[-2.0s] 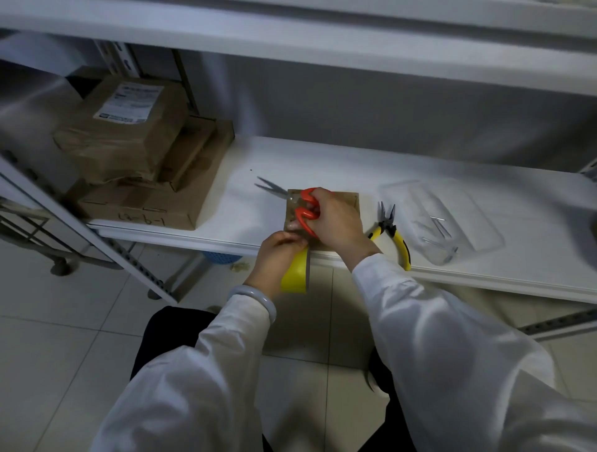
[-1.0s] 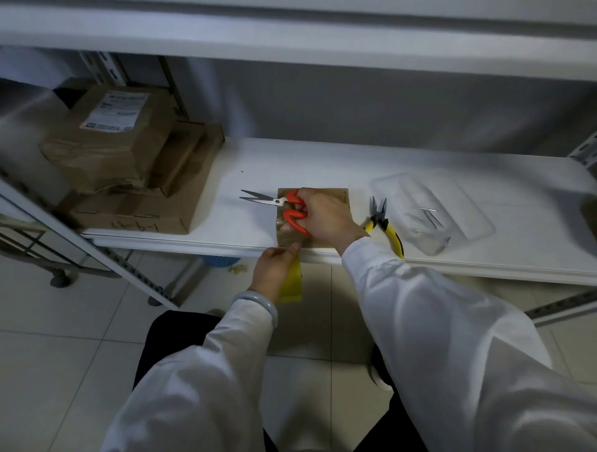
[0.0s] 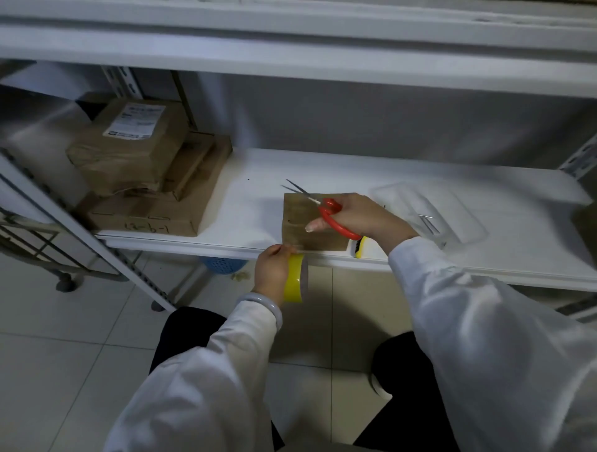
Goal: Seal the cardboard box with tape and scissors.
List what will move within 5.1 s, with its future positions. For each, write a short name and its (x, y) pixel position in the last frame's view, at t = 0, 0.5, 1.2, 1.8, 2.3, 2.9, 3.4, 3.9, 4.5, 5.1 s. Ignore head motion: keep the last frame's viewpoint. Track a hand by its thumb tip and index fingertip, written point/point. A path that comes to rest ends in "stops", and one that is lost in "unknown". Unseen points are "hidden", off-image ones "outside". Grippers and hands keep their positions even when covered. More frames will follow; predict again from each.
red-handled scissors: (324, 206) (343, 248) (320, 244) (326, 249) (300, 213) (302, 211) (313, 211) (326, 216) (355, 199) (351, 202)
yellow tape roll: (295, 278) (294, 279) (294, 281) (288, 282) (292, 288) (290, 290) (297, 285) (316, 288) (330, 276) (333, 269)
left hand: (292, 247)/(295, 248) (291, 245)/(297, 253) (285, 241)/(292, 252) (282, 249)/(289, 256) (287, 262)/(289, 262) (283, 258)/(282, 258) (305, 259)/(308, 256) (331, 256)/(320, 252) (327, 231)/(333, 238) (331, 229)/(333, 236)
right hand: (303, 225)/(320, 217) (326, 258)/(359, 260) (303, 257)/(324, 257) (308, 260)/(327, 257) (295, 222)/(307, 204) (299, 219)/(308, 201) (296, 229)/(309, 217) (319, 236)/(328, 233) (335, 220)/(347, 216) (338, 217)/(346, 214)

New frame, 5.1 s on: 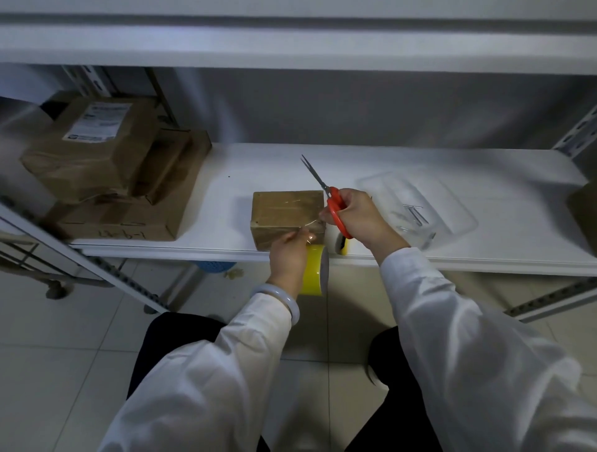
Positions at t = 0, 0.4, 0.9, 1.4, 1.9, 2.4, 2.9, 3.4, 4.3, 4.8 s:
red-handled scissors: (331, 198) (331, 198) (331, 197) (327, 205) (316, 199) (304, 212) (302, 208) (298, 222) (298, 207) (350, 238)
yellow tape roll: (314, 269) (312, 271) (313, 271) (310, 270) (294, 270) (300, 264) (294, 282) (301, 286) (302, 281) (297, 285)
left hand: (310, 227)/(313, 235) (304, 218)/(306, 230) (305, 219)/(304, 232) (311, 234)/(314, 239) (297, 236)/(298, 234) (314, 241)/(304, 235) (306, 249)/(301, 251) (298, 248)/(297, 248) (294, 247)/(300, 252) (290, 248)/(295, 256)
right hand: (318, 214)/(326, 211) (322, 212)/(329, 203) (308, 205)/(327, 209) (303, 218)/(323, 217) (309, 207)/(314, 197) (303, 219)/(303, 205) (302, 216)/(305, 202) (296, 231)/(298, 214) (293, 221)/(299, 204) (326, 242)/(347, 256)

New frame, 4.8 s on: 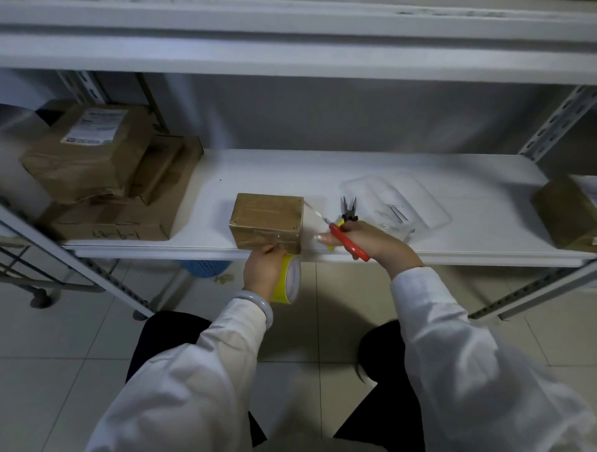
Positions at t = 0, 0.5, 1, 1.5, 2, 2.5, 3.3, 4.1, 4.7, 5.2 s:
red-handled scissors: (335, 230) (330, 258) (312, 251) (310, 250) (310, 254) (312, 231) (286, 219) (326, 194) (309, 219) (334, 206)
yellow tape roll: (286, 279) (284, 280) (281, 282) (281, 280) (274, 286) (267, 290) (258, 271) (258, 268) (247, 259) (248, 267)
left hand: (280, 244)/(285, 251) (282, 248)/(282, 247) (285, 243)/(284, 247) (289, 245)/(283, 245) (280, 257)/(277, 259) (268, 261)/(264, 252) (251, 241)/(258, 239) (258, 237)/(264, 239) (245, 227)/(247, 222) (242, 234)/(247, 225)
right hand: (313, 235)/(332, 248) (313, 270)/(346, 273) (296, 259)/(329, 264) (296, 260)/(327, 264) (287, 264)/(318, 268) (295, 252)/(321, 247) (286, 228)/(294, 210) (303, 196)/(313, 200) (281, 243)/(299, 221) (303, 214)/(313, 218)

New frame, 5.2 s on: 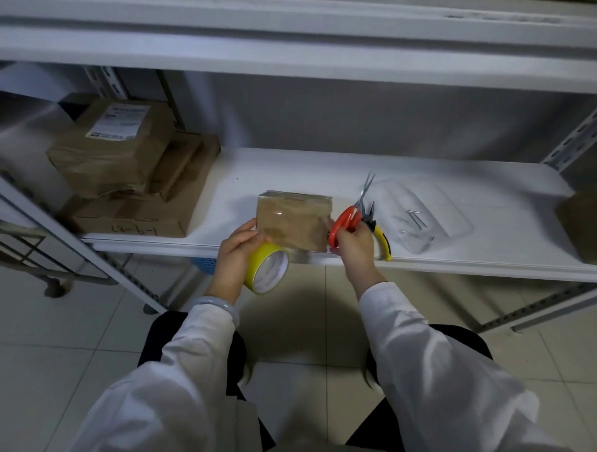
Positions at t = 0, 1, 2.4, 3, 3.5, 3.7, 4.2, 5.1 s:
red-handled scissors: (355, 211) (368, 207) (301, 206) (295, 190) (286, 193) (285, 194) (280, 199) (277, 210)
yellow tape roll: (267, 268) (280, 267) (282, 277) (284, 268) stops
small cardboard box: (294, 222) (308, 218) stops
left hand: (262, 235)/(267, 226) (277, 235)/(281, 222) (295, 248)/(292, 242) (273, 229)/(281, 237) (276, 236)/(278, 236) (274, 231)/(278, 235) (272, 229)/(280, 236) (289, 240)/(285, 240)
right hand: (323, 217)/(332, 222) (338, 217)/(349, 211) (279, 232)/(289, 210) (278, 211)/(291, 197) (281, 211)/(293, 199) (285, 207)/(298, 195) (279, 210)/(290, 197) (277, 220)/(282, 209)

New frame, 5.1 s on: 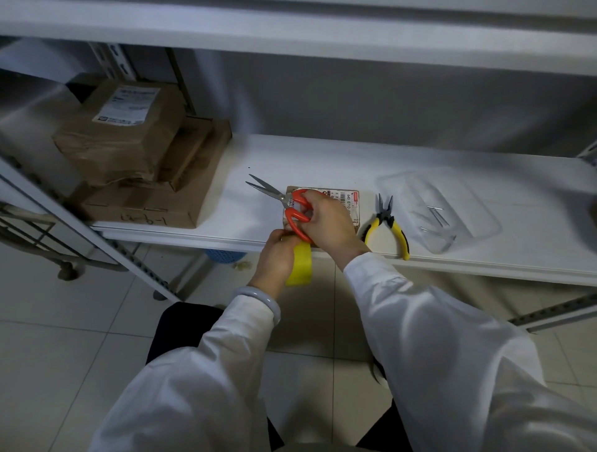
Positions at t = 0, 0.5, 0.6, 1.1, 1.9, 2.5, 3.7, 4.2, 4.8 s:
red-handled scissors: (291, 203) (292, 202) (291, 203) (319, 170) (336, 247) (320, 245) (319, 253) (282, 202) (278, 207)
yellow tape roll: (299, 264) (301, 272) (298, 268) (296, 272) (296, 275) (298, 274) (271, 285) (276, 279) (272, 285)
left hand: (303, 235)/(298, 234) (297, 242)/(297, 242) (293, 238)/(292, 239) (291, 243)/(293, 242) (293, 240)/(296, 248) (292, 242)/(296, 244) (268, 254)/(272, 261) (280, 238)/(279, 249) (271, 251)/(274, 253)
right hand: (292, 214)/(296, 202) (293, 211)/(298, 197) (291, 211)/(297, 199) (295, 193)/(316, 186) (321, 262)/(355, 265) (309, 257)/(338, 253) (302, 264)/(331, 260) (287, 210)/(286, 195) (288, 219)/(292, 199)

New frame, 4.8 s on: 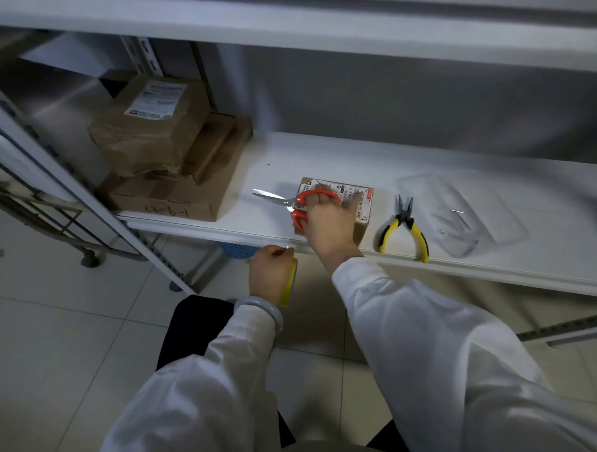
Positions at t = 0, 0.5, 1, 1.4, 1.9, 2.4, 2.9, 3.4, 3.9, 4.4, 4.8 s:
red-handled scissors: (298, 204) (324, 185) (347, 212) (362, 201) (390, 190) (378, 189) (372, 187) (348, 204) stops
yellow tape roll: (289, 281) (305, 272) (337, 270) (337, 287) (356, 271) (353, 264) (351, 266) (347, 267) (342, 268) (340, 277) (344, 273)
left hand: (289, 247)/(292, 249) (296, 250)/(310, 246) (334, 240)/(339, 238) (358, 256)/(352, 251) (354, 222)/(363, 241) (349, 219)/(359, 232) (351, 220)/(354, 223) (348, 236)/(356, 235) (359, 240)/(357, 240) (357, 246)/(352, 248) (343, 237)/(348, 243)
right hand: (308, 216)/(311, 196) (321, 192)/(325, 181) (334, 229)/(351, 231) (353, 216)/(356, 213) (370, 210)/(382, 206) (363, 210)/(366, 196) (353, 198)/(367, 198) (348, 217)/(348, 199) (342, 218)/(346, 206) (348, 218)/(347, 200) (346, 221)/(347, 204)

